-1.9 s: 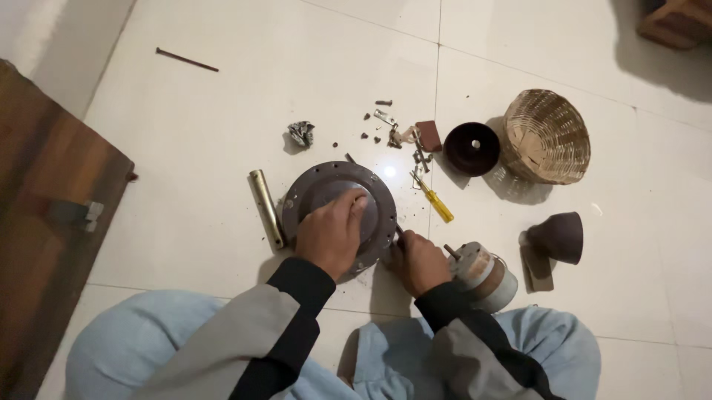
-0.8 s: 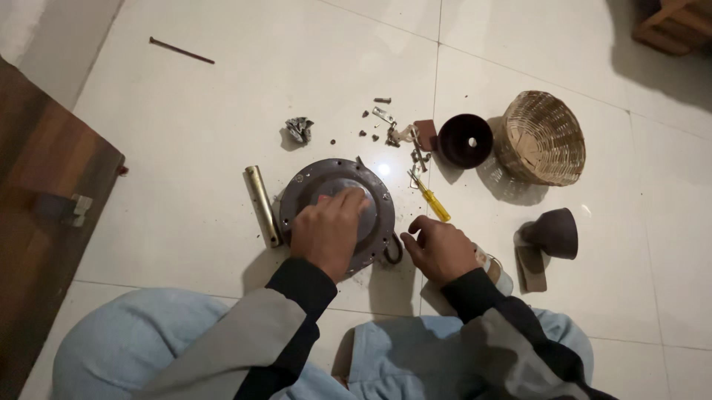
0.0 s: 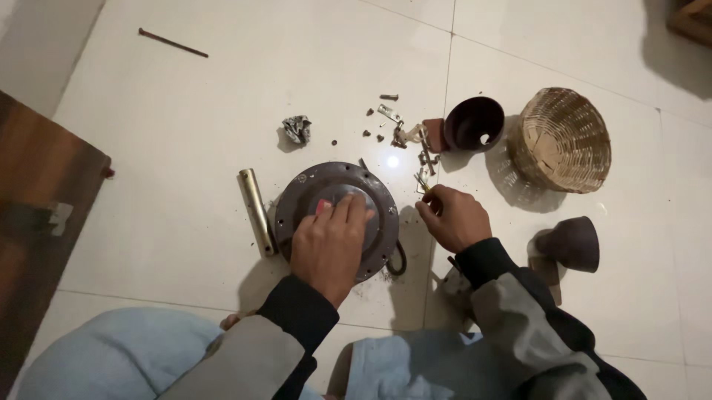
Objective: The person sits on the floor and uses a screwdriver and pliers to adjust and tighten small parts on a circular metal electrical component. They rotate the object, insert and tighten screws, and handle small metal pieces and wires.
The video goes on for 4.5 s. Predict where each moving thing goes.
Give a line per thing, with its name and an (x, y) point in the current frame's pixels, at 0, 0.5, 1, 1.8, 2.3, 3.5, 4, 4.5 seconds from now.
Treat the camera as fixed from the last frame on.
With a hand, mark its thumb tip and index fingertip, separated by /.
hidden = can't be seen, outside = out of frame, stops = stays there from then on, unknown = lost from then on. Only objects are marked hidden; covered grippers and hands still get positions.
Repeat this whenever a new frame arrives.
yellow-handled screwdriver: (426, 189) hidden hidden (442, 207) stops
left hand: (371, 210)/(360, 202) (366, 216)/(359, 198) stops
right hand: (419, 205)/(429, 203) (425, 158)/(423, 148) (413, 161)/(416, 155) (398, 248)/(399, 242) (392, 259)/(392, 251) (395, 254)/(393, 247) (392, 245)/(399, 241) (388, 242)/(404, 240)

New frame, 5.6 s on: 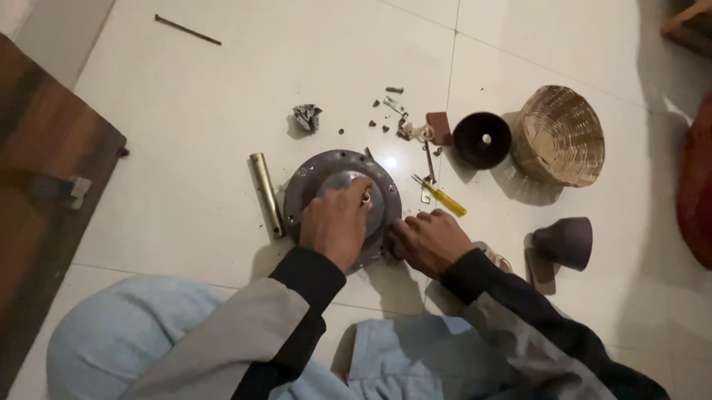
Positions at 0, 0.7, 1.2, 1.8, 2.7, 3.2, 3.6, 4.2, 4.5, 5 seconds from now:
small metal screw: hidden hidden hidden hidden hidden (396, 211) (397, 206) (386, 127) hidden hidden
small metal screw: hidden hidden hidden hidden hidden hidden hidden (370, 121) (365, 123) (396, 165)
right hand: (397, 242)/(404, 232) (389, 242)/(396, 225) (387, 241)/(400, 234) (396, 237)/(410, 231) (396, 230)/(401, 219) (402, 215)/(402, 206) (400, 211)/(398, 205) (385, 128)/(382, 118) (361, 117)/(359, 112) (397, 162)/(397, 160)

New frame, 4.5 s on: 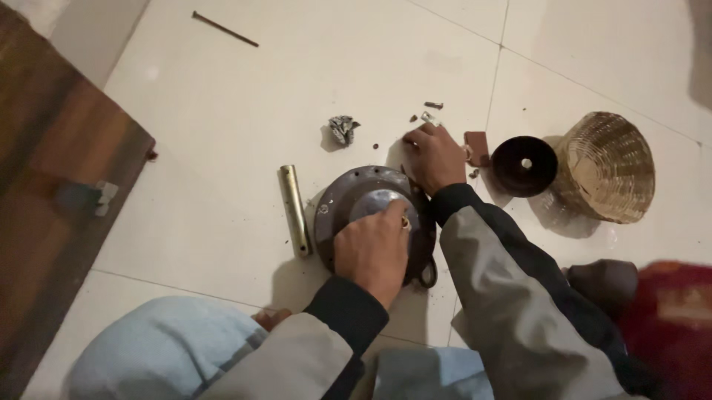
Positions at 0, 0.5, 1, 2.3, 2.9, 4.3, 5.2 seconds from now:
small metal screw: (405, 141) (433, 188) (438, 242) (426, 247) (423, 252) (432, 256) hidden
left hand: (404, 228)/(404, 209) (393, 229)/(404, 207) (389, 232)/(401, 210) (392, 236)/(400, 212) stops
right hand: (401, 135)/(399, 129) (435, 185)/(434, 182) (441, 242)/(436, 237) (432, 258)/(431, 248) (423, 255)/(436, 250) (430, 257)/(434, 251) (463, 262)/(484, 238)

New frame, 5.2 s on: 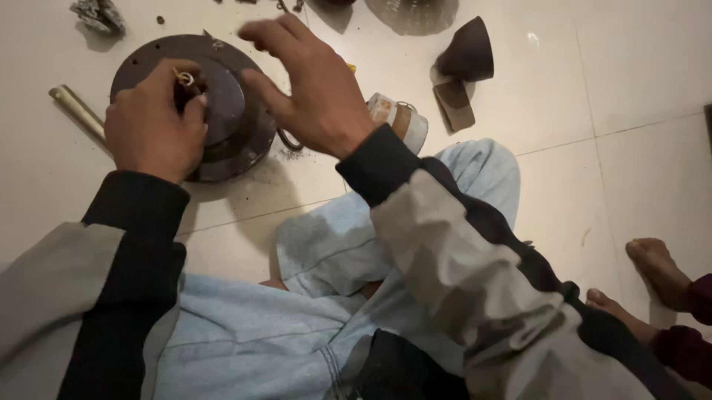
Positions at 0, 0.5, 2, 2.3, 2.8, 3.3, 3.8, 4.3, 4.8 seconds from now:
small metal screw: hidden hidden (259, 98) (264, 100) (263, 112) (263, 113) (266, 114) (267, 121) (268, 123)
right hand: (237, 73)/(234, 30) (202, 121)/(192, 89) (261, 104)/(275, 91) (268, 106)/(269, 100) (262, 115)/(270, 98) (266, 118)/(269, 103) (266, 118)/(270, 108) (270, 122)/(280, 111) (271, 122)/(277, 106)

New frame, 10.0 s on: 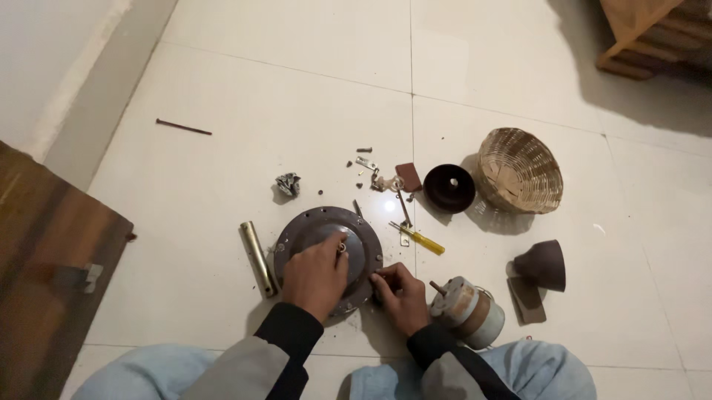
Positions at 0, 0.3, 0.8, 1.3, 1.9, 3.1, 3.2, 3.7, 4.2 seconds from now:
yellow-handled screwdriver: (421, 239) (421, 239) (421, 239) (421, 239) (421, 239) (421, 239) (431, 227) (417, 230) hidden
small metal screw: (359, 186) (359, 186) (359, 186) (359, 186) (357, 186) (376, 216) (381, 216) (375, 251) (349, 234)
right hand: (375, 277)/(378, 272) (375, 275)/(380, 274) (376, 273)/(379, 271) (380, 204)/(379, 189) (361, 197)/(353, 184) (372, 216)/(375, 211) (380, 218)/(382, 214) (375, 254)/(378, 249) (363, 247)/(371, 225)

